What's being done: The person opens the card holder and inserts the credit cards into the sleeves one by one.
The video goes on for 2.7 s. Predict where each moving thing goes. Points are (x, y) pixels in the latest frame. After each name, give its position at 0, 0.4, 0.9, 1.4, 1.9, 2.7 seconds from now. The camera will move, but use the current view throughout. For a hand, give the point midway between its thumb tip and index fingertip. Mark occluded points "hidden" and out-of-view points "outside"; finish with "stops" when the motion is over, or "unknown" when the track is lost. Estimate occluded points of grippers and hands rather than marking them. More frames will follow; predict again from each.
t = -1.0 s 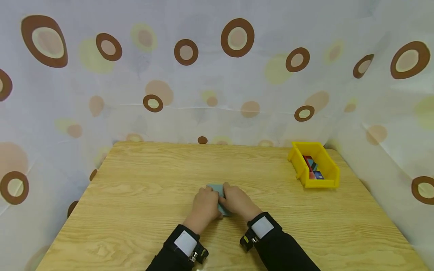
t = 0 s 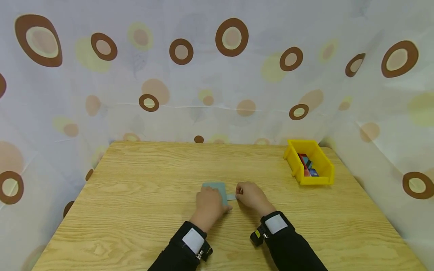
light blue card holder: (216, 194) (215, 193) (214, 197) (203, 196) stops
left hand: (228, 201) (231, 203) (216, 194) (187, 193) (185, 200) (224, 191)

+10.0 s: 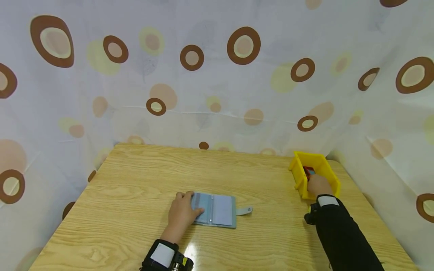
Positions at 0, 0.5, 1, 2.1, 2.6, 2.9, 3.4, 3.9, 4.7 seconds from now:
white card with red circles: hidden hidden (314, 152) (218, 180) (209, 205) (209, 206) (218, 208) (224, 208) (228, 206)
left hand: (204, 198) (205, 199) (210, 193) (218, 177) (211, 197) (211, 200) (217, 201) (223, 202) (228, 203)
right hand: (311, 182) (310, 182) (316, 158) (237, 184) (236, 210) (236, 212) (236, 211) (236, 211) (235, 206)

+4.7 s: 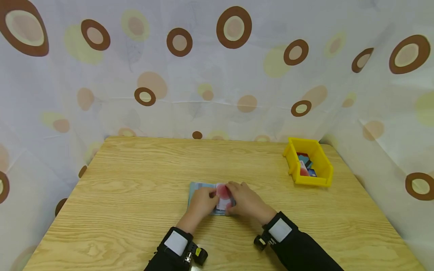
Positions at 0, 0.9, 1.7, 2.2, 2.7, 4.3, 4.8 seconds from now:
light blue card holder: (212, 200) (219, 194) stops
white card with red circles: (224, 196) (228, 189) (211, 193) stops
white card with red circles: (304, 169) (304, 169) (304, 169) (304, 169) (304, 169) (303, 152) (272, 143)
left hand: (223, 193) (214, 196) stops
right hand: (230, 196) (228, 180) (218, 195) (250, 174) unknown

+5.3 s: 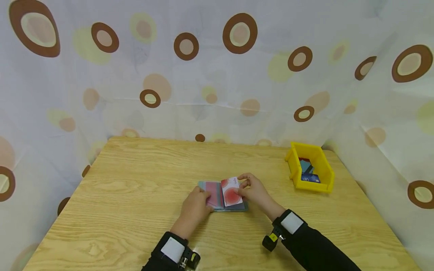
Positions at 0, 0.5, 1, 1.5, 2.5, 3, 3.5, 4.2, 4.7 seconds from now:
white card with red circles: (231, 191) (229, 196) (220, 193) (214, 193) (211, 193) (213, 196) stops
right hand: (241, 182) (238, 188) (230, 185) (226, 186) (224, 192) (226, 196) (271, 180) (309, 172) (306, 174)

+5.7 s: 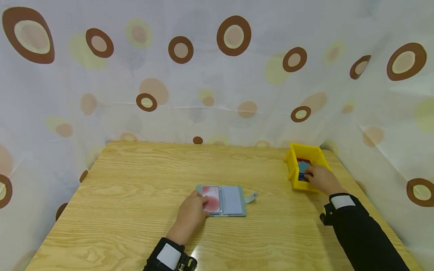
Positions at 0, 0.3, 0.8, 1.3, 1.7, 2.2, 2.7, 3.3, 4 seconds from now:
blue VIP card: (304, 176) (309, 170) (284, 158) (234, 183) (224, 185) (216, 197) (219, 199) (221, 198) (233, 199)
left hand: (214, 204) (214, 204) (219, 195) (230, 180) (223, 181) (216, 188) (218, 190) (221, 189) (232, 191)
right hand: (306, 174) (314, 165) (292, 155) (245, 177) (239, 177) (244, 190) stops

